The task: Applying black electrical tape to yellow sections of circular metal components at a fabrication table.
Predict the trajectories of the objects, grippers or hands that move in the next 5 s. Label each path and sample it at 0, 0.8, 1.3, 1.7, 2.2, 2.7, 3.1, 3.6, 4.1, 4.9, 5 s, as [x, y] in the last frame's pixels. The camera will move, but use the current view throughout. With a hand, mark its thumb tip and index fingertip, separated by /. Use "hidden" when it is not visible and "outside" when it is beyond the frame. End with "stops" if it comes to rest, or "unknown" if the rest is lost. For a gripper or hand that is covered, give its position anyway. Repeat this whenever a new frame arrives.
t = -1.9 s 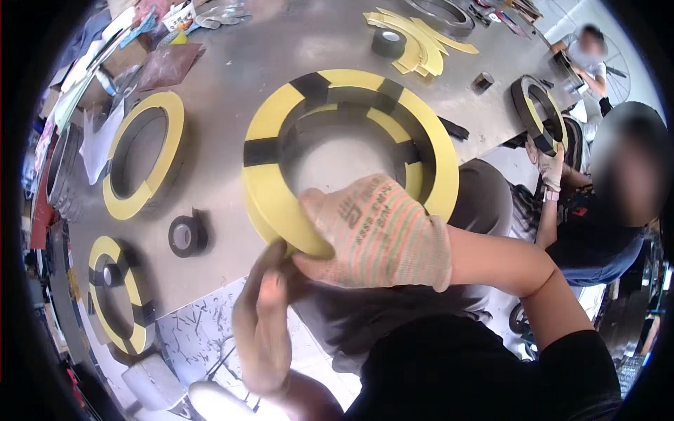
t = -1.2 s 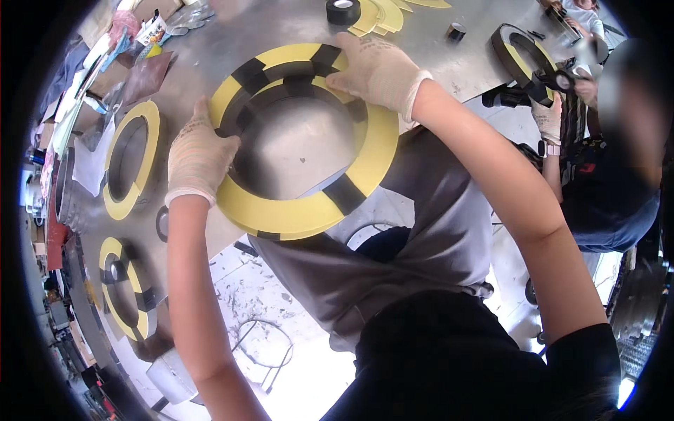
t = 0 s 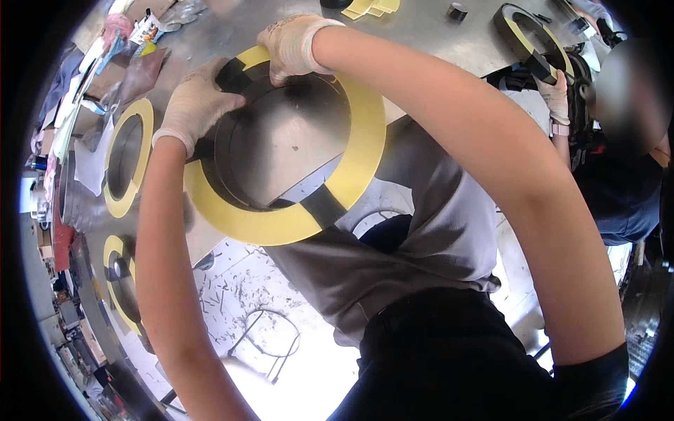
stacked metal rings with yellow covering and black tape bands: [286, 145] [283, 151] [291, 151] [284, 149] [286, 142] [291, 131] [303, 136] [304, 151] [299, 151] [294, 139] [288, 135]
left hand: [237, 98]/[228, 63] [295, 275]/[279, 200] [282, 243]/[282, 213] [279, 245]/[282, 209] [240, 223]/[247, 203] [326, 214]/[307, 157] [231, 106]/[208, 96] [228, 133]/[204, 127] [229, 202]/[248, 186] [246, 208]/[259, 160] [233, 248]/[209, 226]
right hand: [282, 84]/[271, 55] [352, 206]/[330, 186] [374, 206]/[356, 189] [341, 191]/[329, 182] [313, 238]/[303, 218] [390, 138]/[354, 131] [302, 58]/[304, 35] [290, 67]/[288, 47] [339, 222]/[314, 184] [345, 223]/[288, 189] [338, 336]/[280, 337]

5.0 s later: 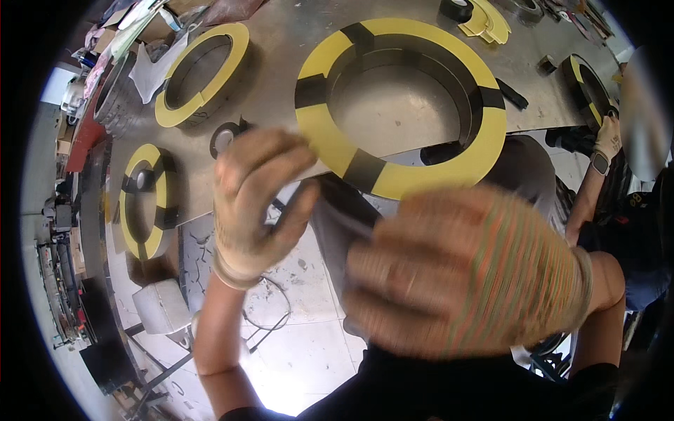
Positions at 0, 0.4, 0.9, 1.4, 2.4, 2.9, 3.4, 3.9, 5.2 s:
stacked metal rings with yellow covering and black tape bands: [400, 108] [400, 108] [400, 108] [400, 108] [384, 103] [378, 111] [373, 136] [384, 159] [387, 142]
black electrical tape roll: [227, 140] [223, 142] [315, 279] [416, 333] [427, 245] [421, 234] [393, 184] [399, 204] [422, 171]
left hand: [309, 192]/[310, 154] [229, 156]/[208, 134] [336, 317]/[309, 276] [390, 373]/[408, 284] [428, 170]/[417, 153] [444, 207]/[420, 154] [399, 266]/[358, 207] [353, 248]/[340, 231] [349, 238]/[373, 192]
right hand: [403, 311]/[360, 295] outside/[321, 389] [345, 338]/[320, 258] [417, 354]/[412, 334] [416, 284]/[415, 246] [416, 270]/[409, 249] [397, 233]/[402, 204] [399, 223]/[388, 204] [446, 124]/[420, 163]

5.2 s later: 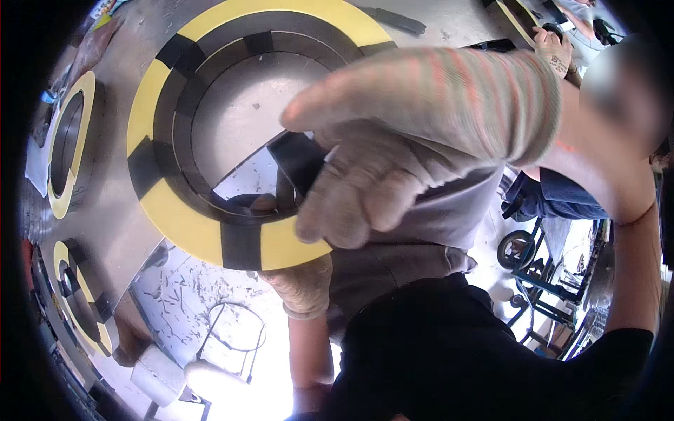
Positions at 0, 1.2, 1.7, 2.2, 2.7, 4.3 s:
black electrical tape roll: [299, 161] [441, 346] [340, 233] [309, 177] [271, 173] [292, 150]
left hand: [252, 270]/[264, 200] [247, 284]/[269, 168] [260, 270]/[261, 199] [262, 230]/[266, 172] [269, 231]/[281, 191] [291, 233]/[283, 185]
right hand: [306, 90]/[297, 151] [489, 380]/[445, 359] [341, 248]/[336, 236] [367, 183]/[347, 174] [273, 160]/[269, 177] [334, 169]/[309, 161]

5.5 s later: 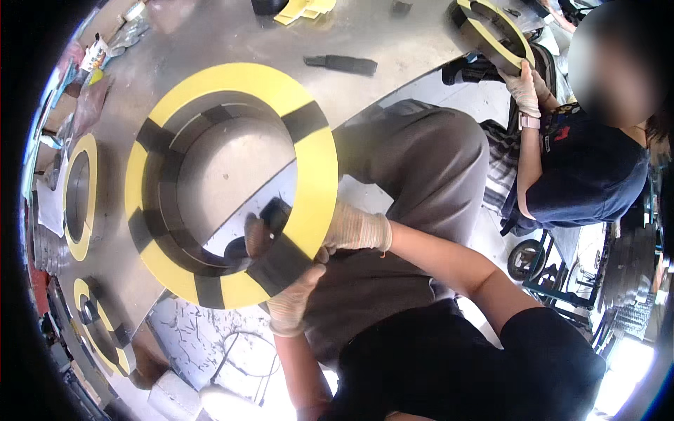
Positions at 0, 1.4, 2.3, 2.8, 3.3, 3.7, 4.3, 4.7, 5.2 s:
stacked metal rings with yellow covering and black tape bands: [232, 185] [223, 182] [223, 182] [223, 182] [223, 182] [227, 185] [234, 170] [224, 144] [212, 148]
black electrical tape roll: [276, 217] [306, 230] hidden hidden [221, 371] [156, 299] [123, 226] [114, 106] [116, 243]
black utility knife: [342, 64] [316, 258] hidden hidden hidden [369, 34] stops
left hand: [301, 259]/[266, 230] [302, 233]/[300, 228] [291, 235]/[283, 226] [286, 268]/[275, 255] [265, 389]/[216, 382] [166, 313]/[151, 293] [130, 233]/[122, 218] [102, 115]/[101, 115] [127, 255]/[108, 239]
right hand: [298, 245]/[296, 239] [331, 269]/[333, 275] [395, 22]/[392, 19] [323, 265]/[307, 250] [339, 229]/[320, 220] [241, 50]/[222, 56] [268, 78]/[250, 71] [307, 127]/[314, 71] [312, 162]/[276, 136]

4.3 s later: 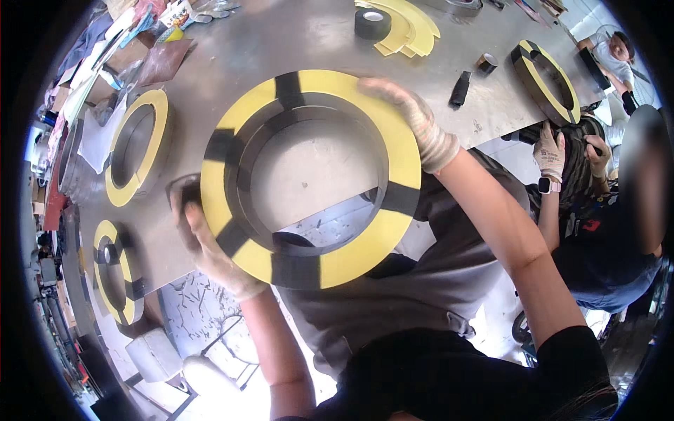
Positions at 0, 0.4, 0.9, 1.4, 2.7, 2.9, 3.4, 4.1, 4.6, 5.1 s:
stacked metal rings with yellow covering and black tape bands: [311, 179] [308, 152] [304, 157] [304, 156] [307, 167] [306, 154] [326, 168] [357, 172] [357, 172] [340, 153]
black electrical tape roll: [190, 197] [200, 74] [186, 214] [165, 142] [219, 312] [218, 321] [302, 326] [362, 313] [366, 301] [359, 270]
left hand: [197, 206]/[188, 188] [187, 79]/[183, 77] [196, 229]/[177, 207] [152, 157]/[150, 139] [186, 342]/[184, 299] [196, 357]/[186, 314] [272, 349]/[266, 308] [364, 306]/[363, 284] [369, 271]/[354, 249] [329, 182]/[293, 159]
right hand: [367, 108]/[349, 93] [405, 174]/[416, 122] [387, 196]/[364, 165] [320, 248]/[314, 210] [283, 258]/[276, 213] [284, 241]/[277, 211] [347, 260]/[313, 209] [353, 341]/[349, 295] [349, 337]/[352, 292] [358, 302]/[350, 289]

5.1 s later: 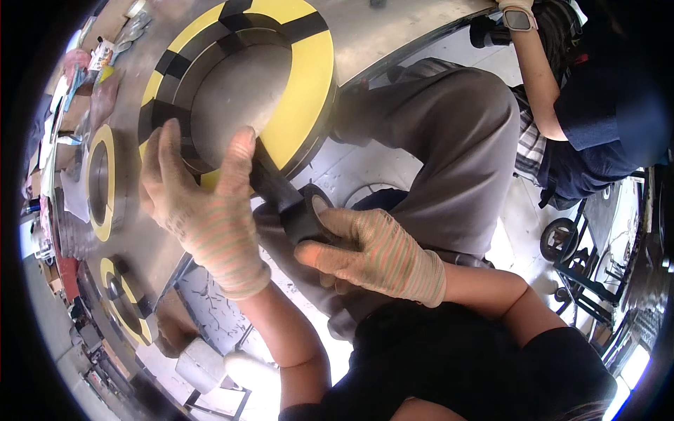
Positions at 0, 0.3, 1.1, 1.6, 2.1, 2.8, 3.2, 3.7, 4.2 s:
stacked metal rings with yellow covering and black tape bands: [237, 97] [247, 101] [248, 110] [252, 120] [271, 151] [286, 154] [276, 149] [259, 146] [257, 150]
black electrical tape roll: [307, 216] [312, 211] [304, 155] [304, 172] [308, 190] [332, 196] [339, 173] [273, 175] [389, 323]
left hand: [237, 130]/[197, 124] [290, 163]/[243, 129] [207, 229]/[238, 174] [226, 229]/[254, 197] [244, 242]/[274, 215] [255, 238]/[284, 195] [252, 241]/[283, 182] [256, 261]/[297, 179] [235, 262]/[269, 171]
right hand: [305, 253]/[312, 240] [310, 249]/[315, 243] [310, 200]/[309, 188] [326, 195]/[308, 178] [338, 190]/[318, 171] [404, 149]/[375, 151] [429, 166]/[401, 157] [254, 149]/[272, 189] [402, 356]/[378, 334]

